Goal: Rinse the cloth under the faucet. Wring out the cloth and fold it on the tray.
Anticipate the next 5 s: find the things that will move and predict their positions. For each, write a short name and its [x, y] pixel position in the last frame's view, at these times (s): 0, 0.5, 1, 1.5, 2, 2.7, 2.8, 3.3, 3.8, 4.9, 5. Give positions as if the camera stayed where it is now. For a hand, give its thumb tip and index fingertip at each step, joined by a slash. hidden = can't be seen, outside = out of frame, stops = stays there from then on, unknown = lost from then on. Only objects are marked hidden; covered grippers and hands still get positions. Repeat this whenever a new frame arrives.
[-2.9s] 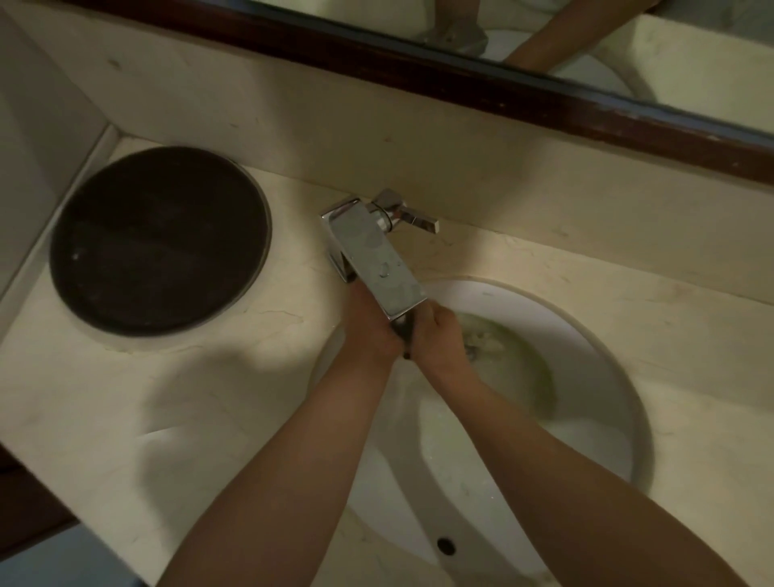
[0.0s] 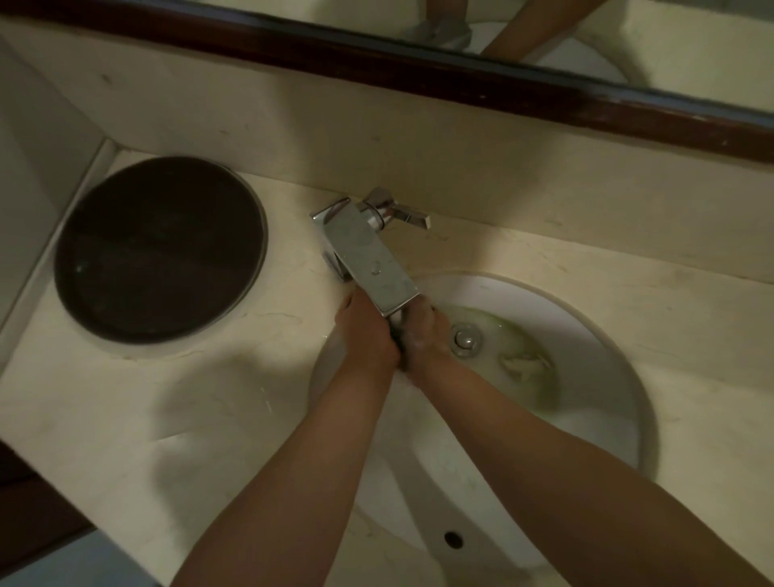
dark green cloth: hidden [426, 319] [410, 340] [466, 412] [549, 437] [533, 403] [517, 384] [570, 395] [525, 386] [538, 436] [549, 486]

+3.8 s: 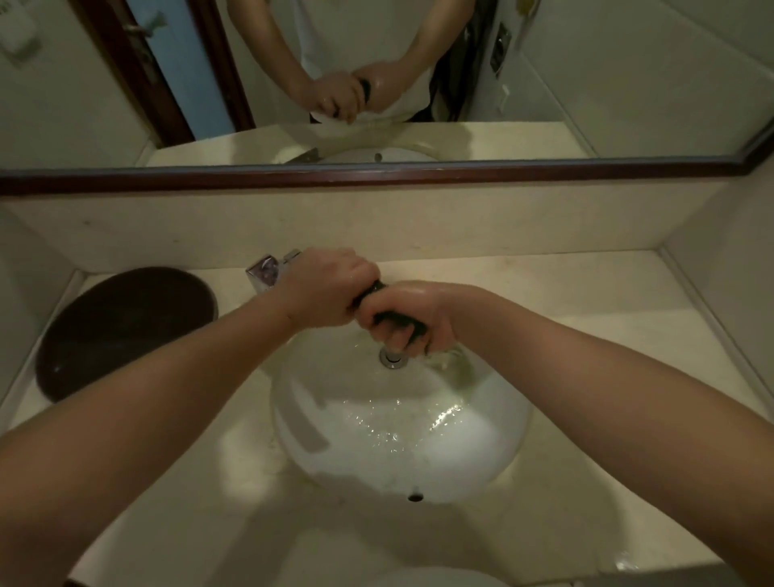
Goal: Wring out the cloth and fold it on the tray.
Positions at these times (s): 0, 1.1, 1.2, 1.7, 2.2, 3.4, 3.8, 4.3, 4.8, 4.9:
dark green cloth: [385, 310] [397, 332] [392, 336] [380, 321] [380, 327] [430, 314] [405, 301] [395, 309] [417, 326] [421, 332]
left hand: [369, 291]/[365, 282] [376, 347]/[385, 304] [387, 324]/[380, 291] [373, 310]/[366, 302] [383, 340]/[369, 351] [440, 272]/[425, 261] [392, 287]/[383, 284] [393, 333]/[378, 342] [427, 354]/[415, 343] [431, 360]/[420, 352]
right hand: [363, 329]/[382, 317] [376, 320]/[384, 347] [366, 323]/[373, 353] [388, 305]/[389, 338] [378, 311]/[388, 318] unknown

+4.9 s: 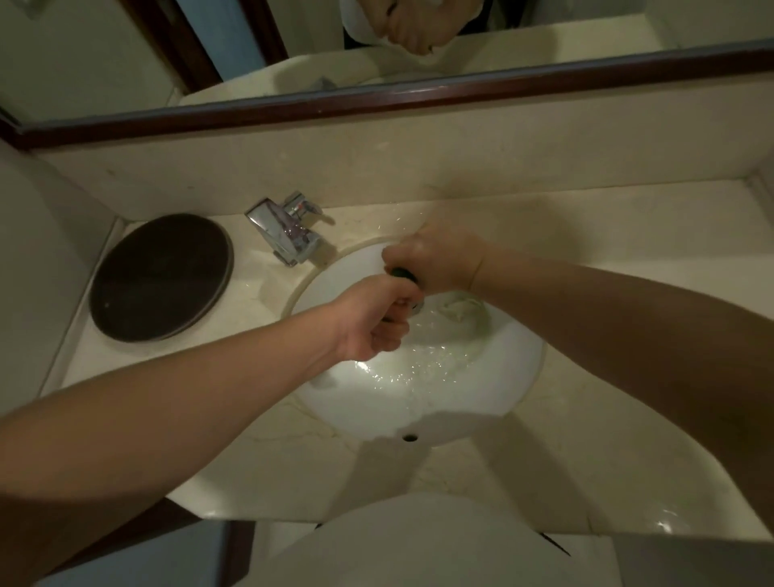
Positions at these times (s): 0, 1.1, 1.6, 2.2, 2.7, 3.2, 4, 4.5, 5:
dark green cloth: [403, 276] [348, 339] [202, 322] [118, 333] [136, 297] [142, 281] [179, 410] [212, 380] [220, 382]
left hand: [412, 305]/[393, 296] [336, 321]/[337, 317] [134, 281]/[158, 274] [87, 274]/[85, 255] [76, 238]/[81, 221] [66, 244]/[58, 232] [132, 473]/[117, 478] [148, 359]/[163, 360] [202, 433]/[189, 435]
right hand: [395, 277]/[406, 274] [337, 282]/[343, 302] [211, 252]/[213, 286] [117, 262]/[139, 261] [119, 217]/[109, 248] [142, 166]/[128, 188] [249, 394]/[250, 412] [232, 316]/[239, 328] [259, 392]/[281, 371]

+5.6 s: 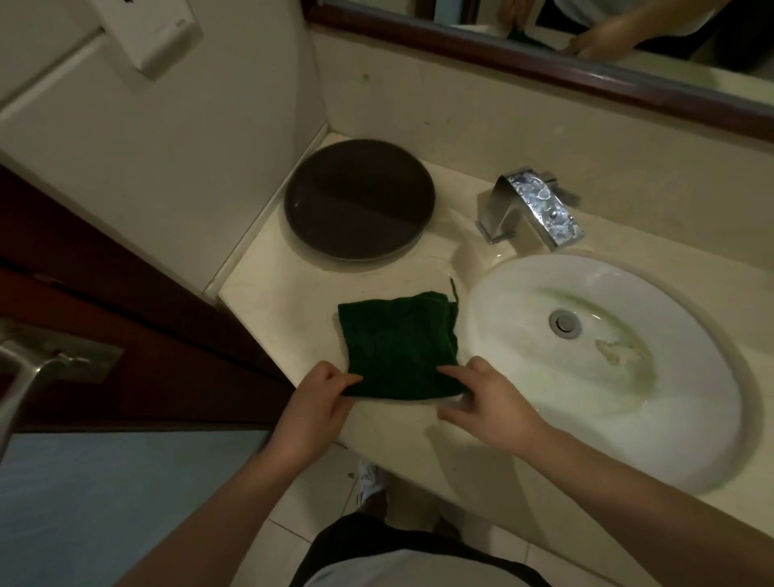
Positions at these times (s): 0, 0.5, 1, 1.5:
dark green cloth: [400, 347] [397, 320] [395, 318] [390, 278]
left hand: [348, 396]/[359, 370] [341, 307]/[347, 324] [369, 322]/[342, 312] [354, 274]/[345, 254]
right hand: [440, 407]/[436, 365] [448, 308]/[444, 315] [425, 304]/[447, 294] [426, 269]/[440, 266]

